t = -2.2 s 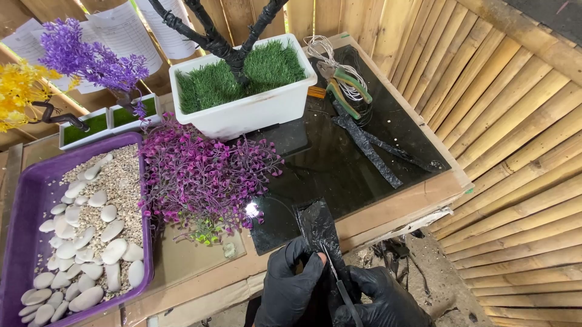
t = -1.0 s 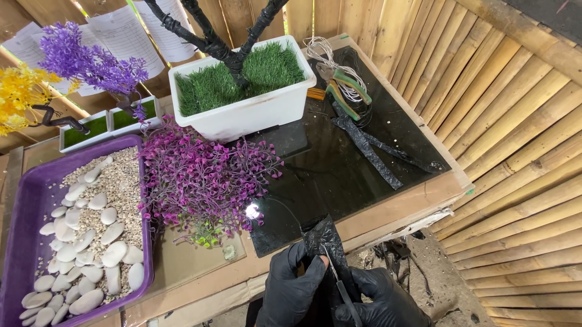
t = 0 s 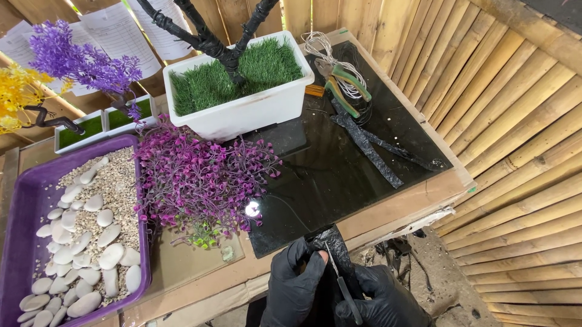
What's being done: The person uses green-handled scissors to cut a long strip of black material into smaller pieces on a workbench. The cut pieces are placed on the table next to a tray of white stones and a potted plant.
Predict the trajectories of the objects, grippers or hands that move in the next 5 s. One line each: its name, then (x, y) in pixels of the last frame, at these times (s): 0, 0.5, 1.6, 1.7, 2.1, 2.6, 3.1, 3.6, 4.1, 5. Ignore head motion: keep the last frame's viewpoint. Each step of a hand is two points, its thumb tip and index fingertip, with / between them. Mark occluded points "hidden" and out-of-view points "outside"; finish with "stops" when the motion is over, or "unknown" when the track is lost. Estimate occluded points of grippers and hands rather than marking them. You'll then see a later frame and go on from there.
green-handled scissors: (340, 280) (338, 275) (345, 111) (355, 98) (386, 79) (355, 178) (340, 238) (350, 232) (350, 238) (351, 217)
long black plastic strip: (320, 247) (319, 247) (318, 264) (316, 263) (319, 261) (312, 260) (313, 257) (312, 250) (316, 247) (306, 260)
narrow black plastic strip: hidden hidden (366, 181) (366, 180) (340, 159) stops
left hand: (323, 252)/(310, 270) (325, 252)/(318, 264) (307, 240)/(306, 248) (304, 242)/(306, 239) (306, 245)/(291, 228) (301, 241)/(293, 226) (305, 226)/(306, 224) (297, 230)/(294, 226) (298, 231)/(287, 218) (280, 244)/(307, 248)
right hand: (337, 304)/(326, 277) (335, 296)/(324, 258) (333, 136)/(336, 104) (339, 114)/(346, 88) (393, 75)/(373, 66) (350, 192)/(343, 169) (311, 244)/(318, 218) (317, 248)/(320, 221) (317, 250)/(323, 235) (312, 243)/(321, 215)

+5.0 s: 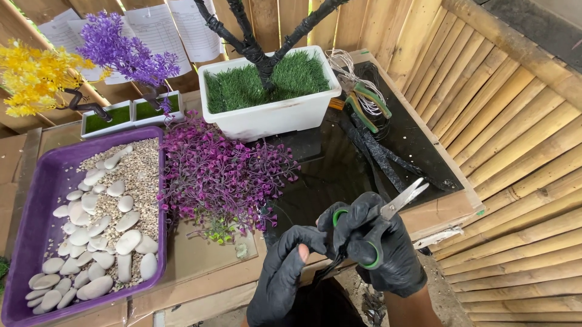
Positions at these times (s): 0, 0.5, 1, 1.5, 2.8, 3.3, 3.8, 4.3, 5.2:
green-handled scissors: (378, 221) (375, 202) (370, 199) (369, 178) (393, 122) (396, 117) (399, 115) (406, 112) (385, 98)
long black plastic strip: (331, 259) (340, 255) (340, 257) (341, 247) (349, 218) (345, 209) (344, 204) (341, 192) (339, 181)
left hand: (306, 242)/(329, 249) (338, 277)/(335, 262) (334, 270)/(331, 271) (334, 285)/(335, 275) (334, 283)/(346, 280) (319, 276)/(353, 265) (335, 271)/(342, 275) (335, 267)/(317, 233) (339, 251)/(330, 246)
right hand: (339, 242)/(348, 217) (354, 231)/(354, 206) (352, 229)/(350, 204) (355, 200)/(350, 177) (372, 133)/(375, 108) (374, 130)/(375, 108) (379, 130)/(376, 107) (372, 122)/(378, 107) (342, 112)/(364, 95)

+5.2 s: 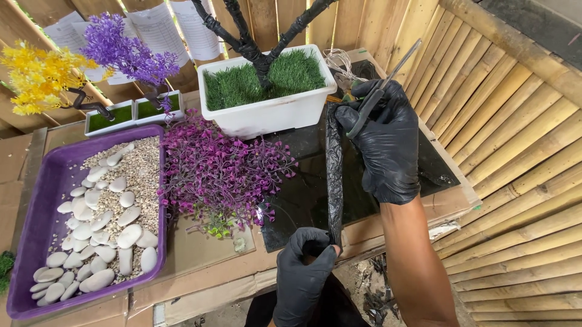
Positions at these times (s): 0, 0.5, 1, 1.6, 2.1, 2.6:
green-handled scissors: (377, 94) (381, 95) (389, 89) (403, 83) (402, 83) (399, 86)
long black plastic strip: (335, 177) (334, 168) (337, 160) (340, 154) (337, 155) (335, 157)
left hand: (336, 247)/(328, 241) (340, 237)/(331, 239) (342, 225)/(331, 222) (335, 233)/(327, 226) (327, 233)/(322, 222) (335, 235)/(324, 223)
right hand: (336, 109)/(357, 92) (342, 106)/(362, 91) (352, 100)/(370, 87) (361, 96)/(378, 81) (360, 91)/(376, 80) (356, 98)/(376, 91)

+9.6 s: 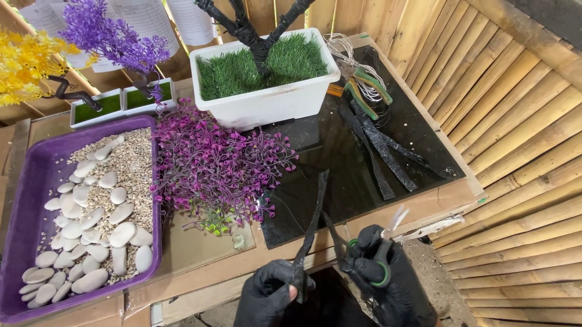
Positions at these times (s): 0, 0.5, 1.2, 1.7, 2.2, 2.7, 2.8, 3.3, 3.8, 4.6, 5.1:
green-handled scissors: (382, 247) (499, 173) (437, 143) (386, 181) (416, 188) (402, 210) (409, 210) (422, 205) (407, 208) (414, 198) (388, 214)
long black plastic strip: (336, 241) (411, 180) (385, 155) (346, 180) (347, 200) (330, 222) (324, 222) (307, 230) (331, 224) (341, 217) (323, 211)
short black plastic strip: (315, 223) (226, 214) (306, 179) stops
left hand: (297, 287)/(296, 288) (154, 263)/(151, 249) (327, 201)/(323, 204) (339, 194)/(334, 196) (293, 207)/(297, 194) (233, 232)/(227, 177) (219, 224)/(210, 184) (133, 265)/(122, 248) (320, 250)/(317, 239) (308, 241)/(312, 235) (300, 238)/(303, 225)
right hand: (385, 301)/(386, 280) (477, 174)/(489, 159) (396, 157)/(409, 138) (348, 187)/(360, 168) (376, 200)/(391, 184) (364, 211)/(380, 211) (370, 211)/(386, 206) (378, 207)/(397, 196) (368, 209)/(377, 200) (366, 212)/(384, 192) (356, 230)/(351, 205)

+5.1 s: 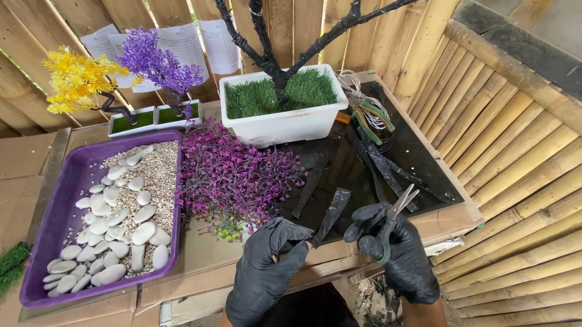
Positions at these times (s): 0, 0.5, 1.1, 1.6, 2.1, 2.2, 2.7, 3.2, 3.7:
green-handled scissors: (388, 223) (388, 206) (385, 223) (379, 228) (354, 239) (355, 230) (346, 131) (387, 230) (363, 244)
long black plastic strip: (329, 218) (343, 223) (329, 224) (338, 241) (328, 226) (327, 224) (321, 175) (329, 190) (336, 210)
left hand: (308, 242)/(310, 231) (307, 276)/(311, 269) (317, 264)/(308, 221) (310, 215)/(309, 213) (303, 202)/(302, 205) (299, 202)/(294, 205) (310, 230)/(302, 230) (324, 262)/(317, 251) (308, 293)/(309, 267)
right hand: (359, 237)/(355, 215) (356, 213)/(363, 199) (342, 230)/(359, 213) (339, 230)/(349, 215) (334, 257)/(339, 246) (345, 238)/(342, 232) (350, 133)/(323, 117) (362, 238)/(364, 229) (329, 247)/(340, 243)

